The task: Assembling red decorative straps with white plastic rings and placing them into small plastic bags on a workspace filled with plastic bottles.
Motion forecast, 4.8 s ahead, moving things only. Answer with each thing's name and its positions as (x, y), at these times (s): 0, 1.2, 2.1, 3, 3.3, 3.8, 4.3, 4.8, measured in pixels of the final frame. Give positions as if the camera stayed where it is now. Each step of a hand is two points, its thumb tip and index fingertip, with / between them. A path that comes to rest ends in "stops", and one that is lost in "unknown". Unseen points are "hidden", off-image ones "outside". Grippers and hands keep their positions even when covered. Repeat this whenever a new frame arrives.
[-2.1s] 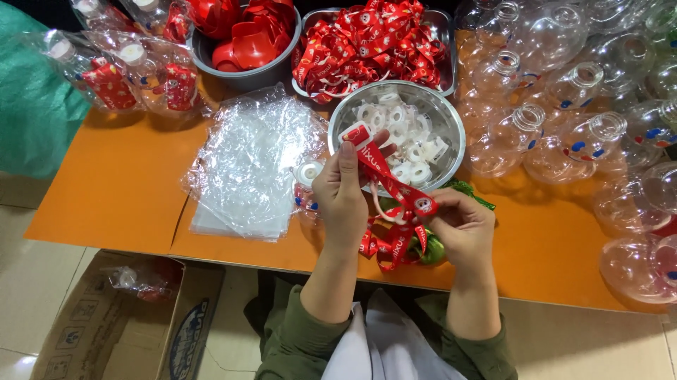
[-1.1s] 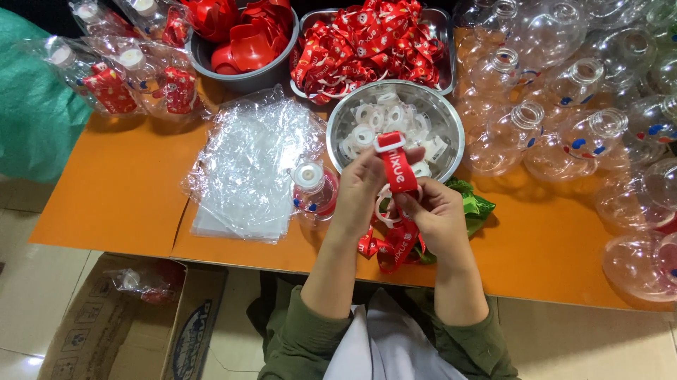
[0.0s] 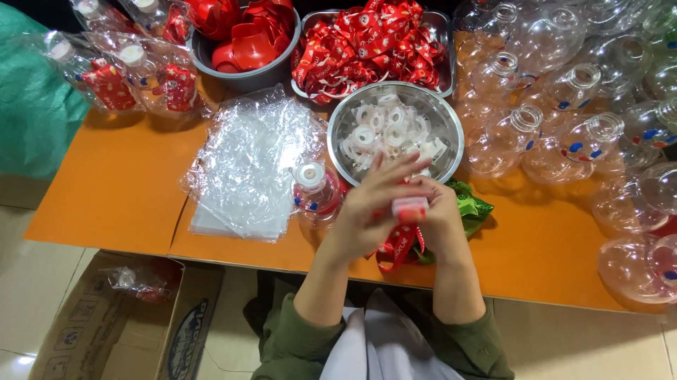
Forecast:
red printed strap with white ring: (404, 222) (386, 202) (393, 197) (389, 172) (382, 171) (385, 168) (384, 180) (392, 172)
left hand: (421, 210)/(433, 192) (374, 174)/(386, 174) (388, 182)/(402, 166) (386, 224)/(379, 240) (370, 227)/(367, 231) (380, 229)/(364, 192) (397, 189)/(395, 185) (395, 209)/(405, 203)
right hand: (393, 214)/(401, 197) (404, 193)/(393, 186) (383, 198)/(393, 185) (395, 111)/(411, 109) (403, 96)/(417, 98) (388, 112)/(403, 111) (375, 152)/(386, 128) (385, 132)/(396, 116)

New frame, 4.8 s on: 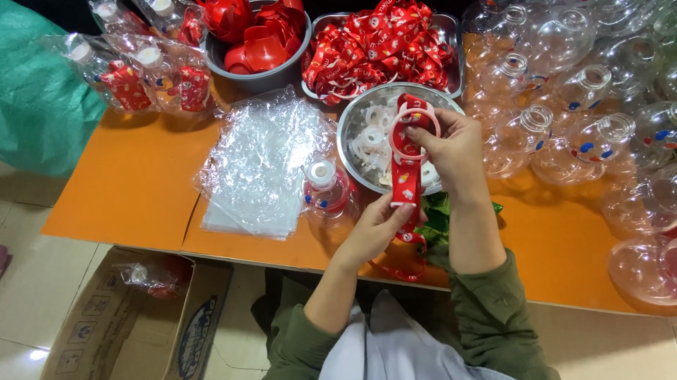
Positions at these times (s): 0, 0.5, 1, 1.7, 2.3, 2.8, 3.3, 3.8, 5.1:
red printed strap with white ring: (407, 169) (399, 176) (405, 193) (389, 203) (399, 207) (395, 200) (401, 179) (386, 200) (393, 211)
left hand: (410, 206)/(420, 200) (392, 182)/(398, 195) (399, 187)/(403, 187) (364, 178)/(392, 180) (381, 194)/(396, 210) (398, 206)/(404, 202) (401, 215)/(411, 215) (365, 178)/(398, 185) (377, 207)/(377, 186)
right hand: (402, 129)/(412, 114) (394, 152)/(409, 133) (418, 187)/(412, 184) (410, 220)/(391, 195) (396, 184)/(403, 173) (399, 175)/(407, 162) (397, 138)/(406, 124) (384, 218)/(382, 204) (404, 207)/(395, 187)

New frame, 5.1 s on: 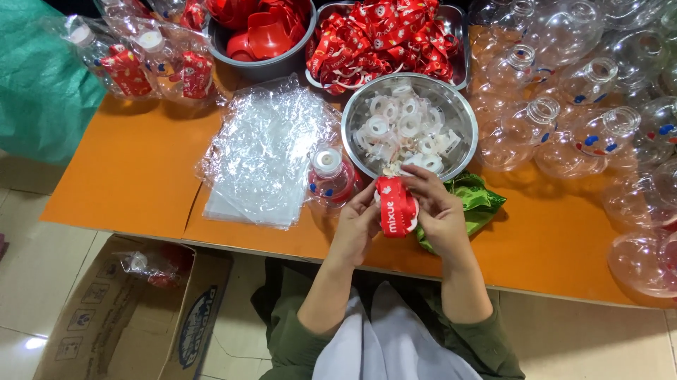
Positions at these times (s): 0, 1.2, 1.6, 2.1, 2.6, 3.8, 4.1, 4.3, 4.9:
red printed strap with white ring: (396, 206) (384, 207) (381, 206) stops
small clear plastic bag: hidden hidden hidden hidden (253, 149) (253, 163) (239, 164) (248, 187) (342, 216)
left hand: (380, 201)/(379, 180) (383, 236)/(375, 205) (378, 238)/(369, 205) (278, 198)/(269, 186) (263, 196)/(260, 176) (225, 186)/(225, 178) (225, 194)/(212, 178) (208, 211)/(212, 178) (265, 197)/(263, 194)
right hand: (407, 202)/(399, 181) (387, 209)/(396, 199) (390, 209)/(401, 201) (295, 218)/(287, 206) (265, 204)/(265, 202) (273, 203)/(269, 196) (282, 227)/(273, 211) (310, 250)/(303, 240) (446, 217)/(435, 184)

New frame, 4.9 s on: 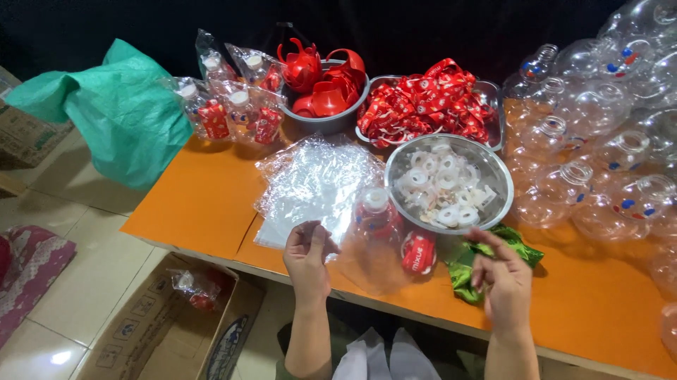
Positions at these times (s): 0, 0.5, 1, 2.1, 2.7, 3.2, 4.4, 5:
small clear plastic bag: (386, 251) (435, 233) (451, 234) (446, 276) (422, 285) (414, 287) (419, 290) (416, 283)
left hand: (321, 226)/(319, 224) (436, 300)/(431, 295) (461, 281)/(467, 264) (391, 236)/(392, 230) (407, 256)/(413, 240) (411, 256)/(413, 243) (416, 253)/(421, 247) (408, 249)/(408, 248)
right hand: (485, 263)/(475, 231) (466, 351)/(462, 250) (452, 288)/(456, 236) (513, 252)/(547, 234) (406, 255)/(416, 236) (417, 245)/(415, 239) (424, 241)/(426, 241) (416, 250)/(421, 238)

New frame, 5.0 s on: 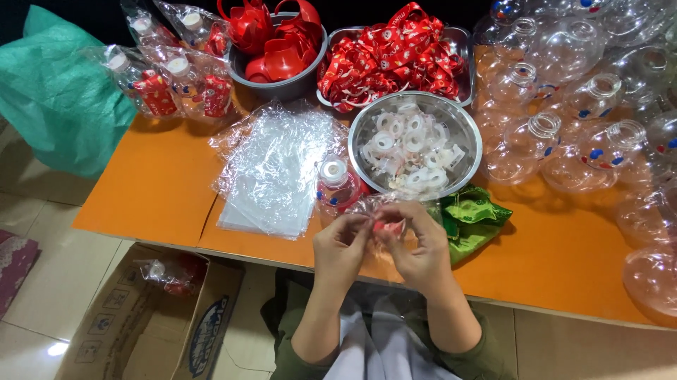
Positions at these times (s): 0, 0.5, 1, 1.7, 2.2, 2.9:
left hand: (371, 222)/(371, 220) (370, 223)/(374, 227) (345, 221)/(353, 227) (355, 242)/(347, 221) (350, 245)/(349, 220) (361, 245)/(355, 218)
right hand: (375, 225)/(379, 212) (379, 216)/(380, 213) (377, 223)/(386, 205) (386, 228)/(393, 206) (420, 200)/(417, 200) (406, 209)/(408, 207)

